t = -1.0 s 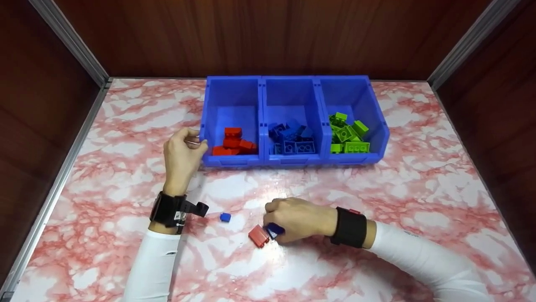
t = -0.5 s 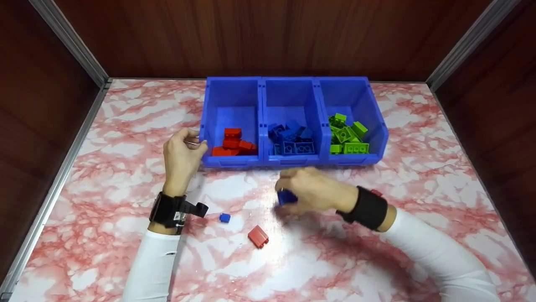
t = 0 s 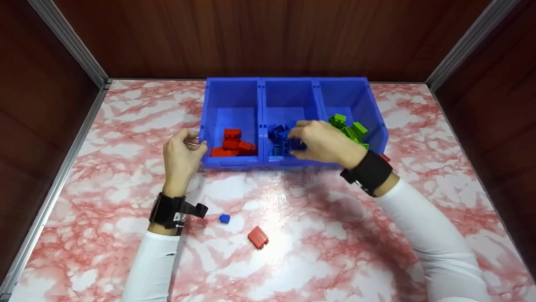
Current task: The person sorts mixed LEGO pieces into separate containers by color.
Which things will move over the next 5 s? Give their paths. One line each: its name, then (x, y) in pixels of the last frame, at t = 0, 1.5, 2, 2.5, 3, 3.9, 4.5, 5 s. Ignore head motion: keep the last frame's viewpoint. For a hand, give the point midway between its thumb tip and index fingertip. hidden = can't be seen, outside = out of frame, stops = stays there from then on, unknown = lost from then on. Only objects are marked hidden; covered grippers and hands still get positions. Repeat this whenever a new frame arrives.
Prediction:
red LEGO brick: (258, 237) (258, 237) (258, 237) (259, 242) (252, 208) (240, 152) stops
right hand: (294, 145) (278, 164) (260, 228) (262, 243) (261, 241) (245, 154) (243, 150) (240, 149)

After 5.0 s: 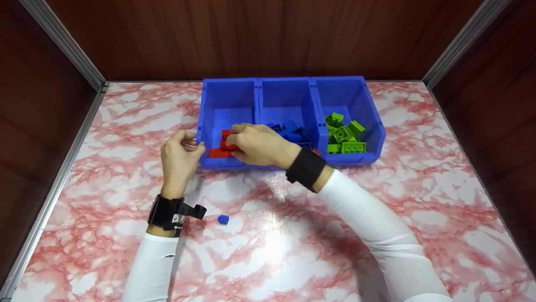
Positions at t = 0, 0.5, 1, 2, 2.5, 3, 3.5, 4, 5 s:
small blue LEGO brick: (223, 220) (223, 220) (223, 220) (223, 220) (223, 220) (223, 220) (225, 219) (236, 207) hidden
left hand: (204, 138) (204, 138) (204, 138) (203, 137) (211, 156) (232, 209) (234, 219) (244, 207) (309, 143)
right hand: (238, 150) (274, 135) (346, 125) (386, 128) stops

